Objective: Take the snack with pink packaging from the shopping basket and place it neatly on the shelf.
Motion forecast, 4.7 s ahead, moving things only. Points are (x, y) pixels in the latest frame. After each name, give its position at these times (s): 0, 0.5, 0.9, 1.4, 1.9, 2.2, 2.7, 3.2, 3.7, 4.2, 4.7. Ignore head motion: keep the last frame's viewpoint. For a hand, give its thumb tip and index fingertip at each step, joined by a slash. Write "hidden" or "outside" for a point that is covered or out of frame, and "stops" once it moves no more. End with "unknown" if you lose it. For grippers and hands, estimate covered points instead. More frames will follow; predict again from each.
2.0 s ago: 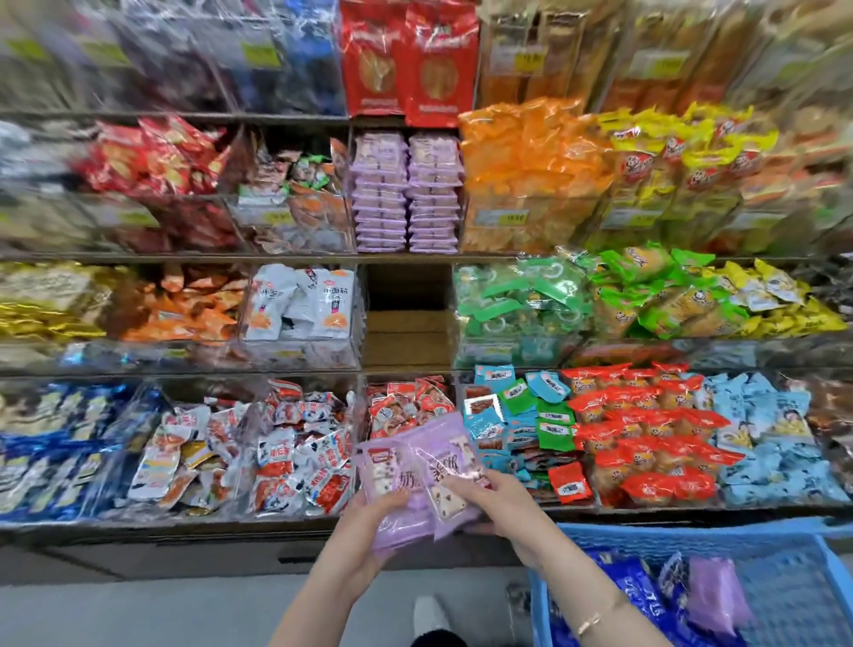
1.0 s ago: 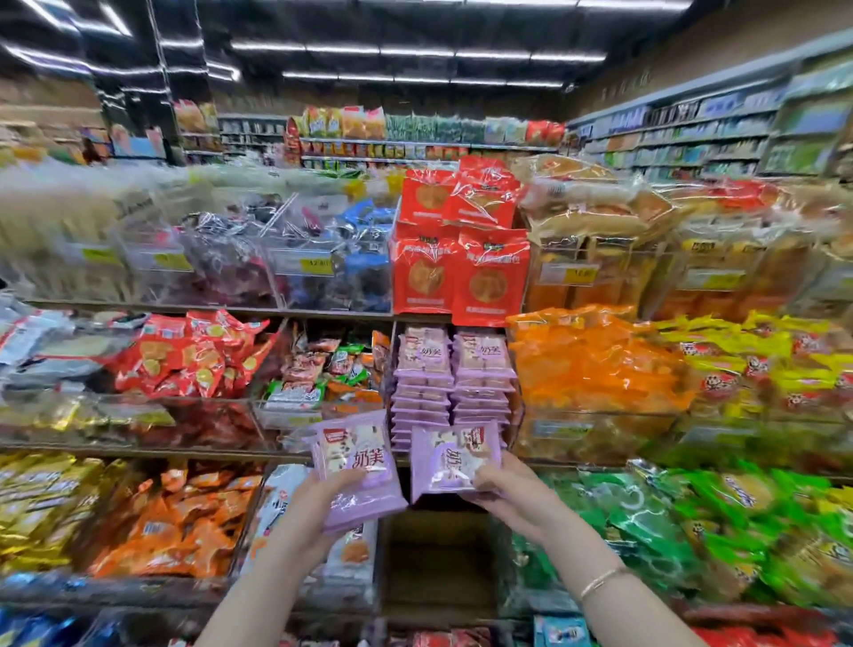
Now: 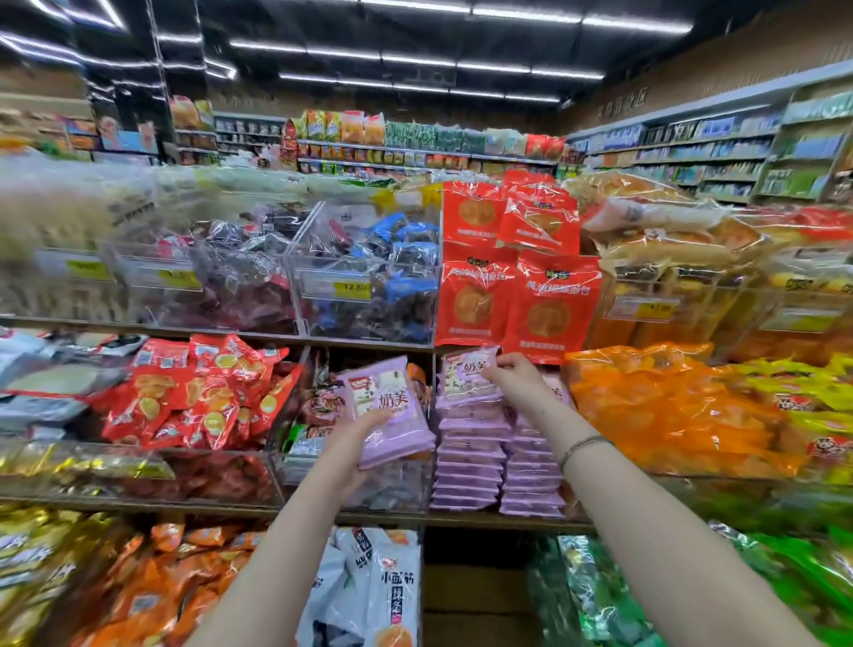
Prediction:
pink snack packet: (471, 376) (471, 381) (493, 379) (493, 379) (493, 379) (493, 379) (493, 379) (493, 379) hidden hidden hidden
pink snack packet: (385, 407) (395, 409) (410, 404) (544, 367) (545, 386) (539, 388) (591, 368) stops
pink snack packet: (389, 420) (393, 423) (403, 417) (392, 419) (395, 421) (415, 418) (437, 401) (481, 348) (469, 361) (475, 363) (478, 367)
left hand: (391, 412)/(390, 415) (397, 414)/(390, 418) (414, 408)/(406, 413) (388, 400)/(385, 409) (392, 405)/(385, 412) (413, 403)/(410, 408) (427, 390)/(449, 393) (486, 421)/(445, 372) (473, 409)/(448, 395) (477, 416)/(450, 388) (478, 415)/(455, 394)
right hand: (481, 367)/(492, 374) (492, 379)/(496, 373) (443, 386)/(457, 368) (545, 370)/(554, 363) (527, 396)/(528, 372) (527, 398)/(525, 373) (494, 409)/(493, 349) (500, 360)/(491, 340) (470, 401)/(470, 353) (476, 410)/(477, 363) (476, 407)/(490, 381)

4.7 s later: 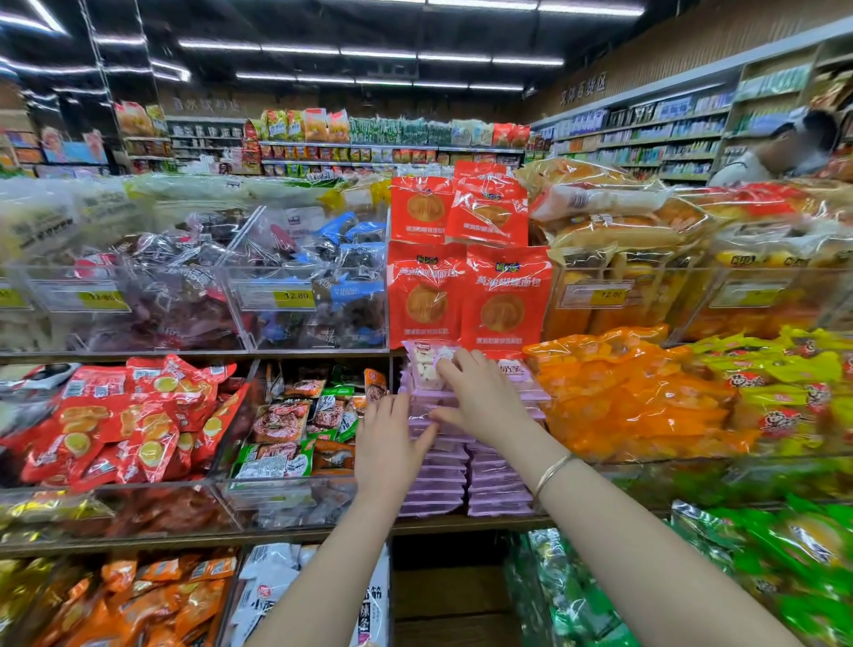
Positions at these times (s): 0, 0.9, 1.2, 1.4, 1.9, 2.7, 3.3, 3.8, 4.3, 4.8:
left hand: (435, 418)/(411, 398) outside outside outside outside outside outside outside outside outside
right hand: (432, 410)/(445, 381) outside outside outside unknown

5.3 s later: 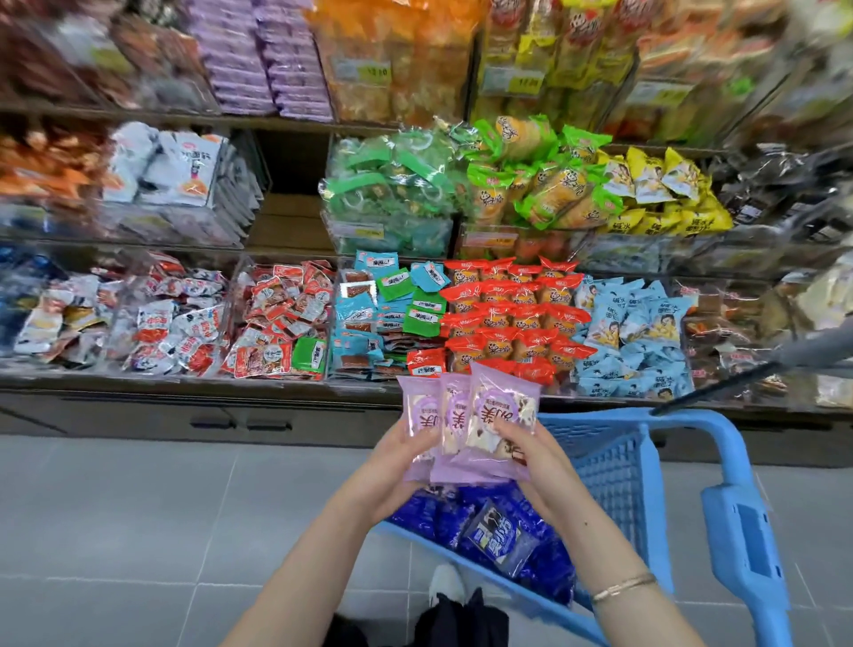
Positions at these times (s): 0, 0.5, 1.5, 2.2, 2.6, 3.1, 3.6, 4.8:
pink snack packet: (498, 423) (251, 423) (200, 134) outside outside outside stops
pink snack packet: (456, 427) (237, 419) (199, 149) (184, 43) (153, 4) (164, 6) outside outside
pink snack packet: (421, 427) (259, 418) (228, 184) (223, 107) (198, 69) (218, 78) (226, 64) (246, 61)
left hand: (448, 432)/(451, 412) (203, 451)/(253, 394) (161, 123)/(200, 143) (140, 30)/(159, 41) outside outside outside outside
right hand: (492, 421)/(493, 402) (259, 418)/(351, 335) (222, 139)/(204, 150) outside outside outside outside (169, 26)/outside

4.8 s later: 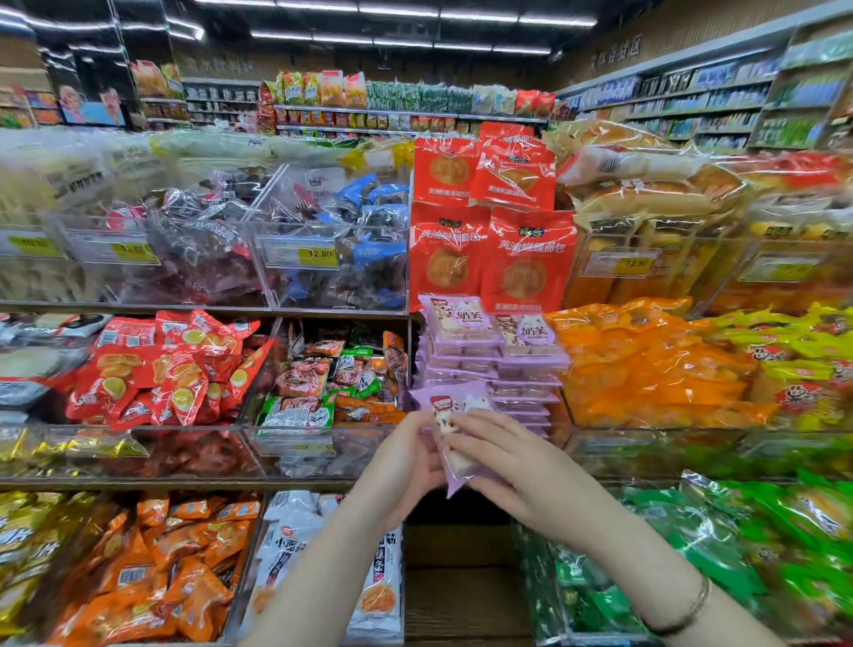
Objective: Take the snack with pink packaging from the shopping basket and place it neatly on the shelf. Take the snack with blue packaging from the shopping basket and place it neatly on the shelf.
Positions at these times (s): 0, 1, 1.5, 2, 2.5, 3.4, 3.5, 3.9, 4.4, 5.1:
pink snack packet: (458, 430) (520, 323) (515, 317) (522, 322) (530, 322) stops
left hand: (436, 417)/(469, 423) (412, 431)/(398, 433) (410, 433)/(399, 434) (420, 435)/(407, 419) outside outside outside outside outside outside
right hand: (468, 472)/(440, 427) (510, 357)/(509, 312) (510, 353)/(503, 303) (517, 363)/(518, 311) outside unknown

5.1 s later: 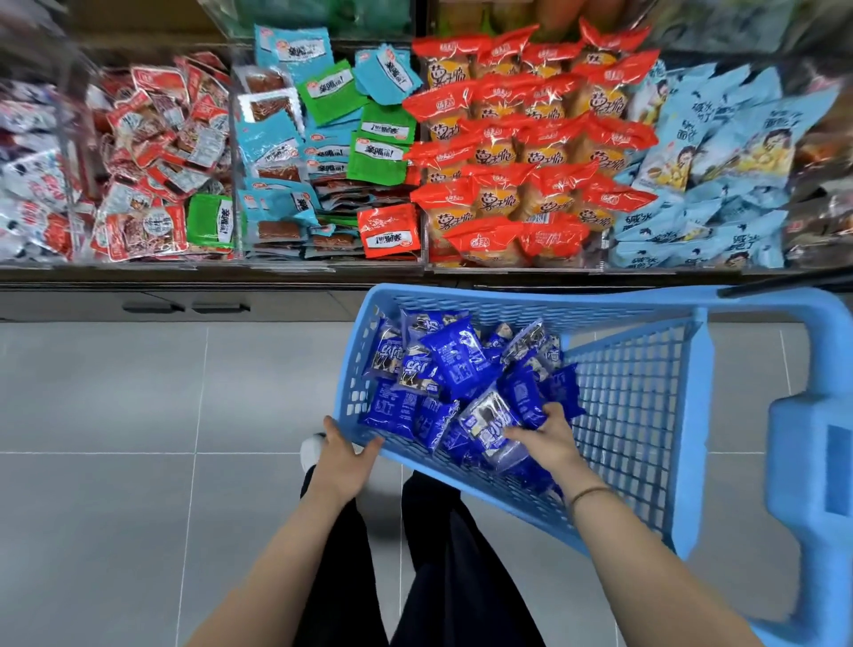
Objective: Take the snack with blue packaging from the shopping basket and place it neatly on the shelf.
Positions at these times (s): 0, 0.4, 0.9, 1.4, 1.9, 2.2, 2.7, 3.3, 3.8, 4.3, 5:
blue snack packet: (525, 398) (507, 395) (483, 376) (470, 401) (517, 392) (468, 391) (301, 323) (111, 203) outside outside outside
blue snack packet: (494, 427) (463, 432) (411, 408) (413, 401) (430, 398) (390, 392) (46, 349) outside outside outside outside
blue snack packet: hidden (454, 442) (384, 413) (391, 412) (399, 415) (362, 405) (2, 370) outside outside outside outside
left hand: (380, 440)/(346, 425) (481, 430)/(473, 406) (411, 382)/(420, 369) (400, 357)/(427, 346) (413, 370)/(430, 355) (399, 394)/(391, 377) (10, 352)/(50, 324) outside outside outside outside
right hand: (499, 430)/(535, 408) (480, 451)/(506, 420) (489, 398)/(512, 405) (460, 412)/(489, 334) (505, 380)/(499, 363) (470, 388)/(472, 378) (322, 355)/(311, 348) (130, 232)/(168, 214) outside (83, 3)/(139, 1) outside

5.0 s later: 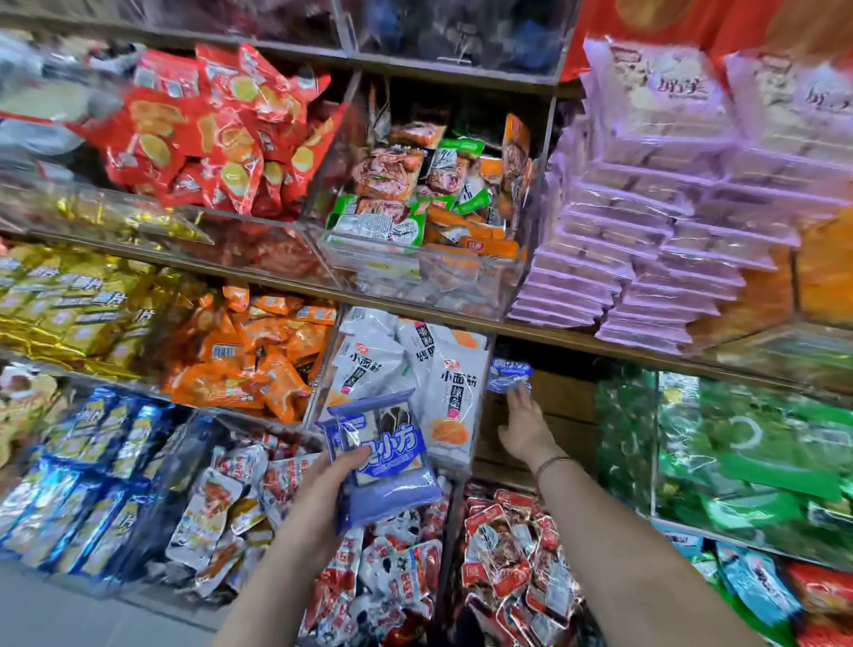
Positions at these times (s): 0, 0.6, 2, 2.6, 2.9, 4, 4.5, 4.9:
blue snack packet: (382, 456) (435, 472) (565, 403) (567, 393) stops
blue snack packet: (357, 467) (402, 486) (413, 476) (453, 468) (491, 474) (503, 440) stops
left hand: (373, 456)/(375, 443) (424, 467)/(418, 456) (406, 466)/(416, 455) (440, 463)/(446, 452) (478, 468)/(474, 447) (419, 509)/(407, 447) outside outside
right hand: (503, 425)/(512, 384) (475, 469)/(465, 463) (541, 451)/(555, 410) (495, 455)/(484, 444) (508, 489)/(505, 465) (520, 466)/(534, 452) outside outside

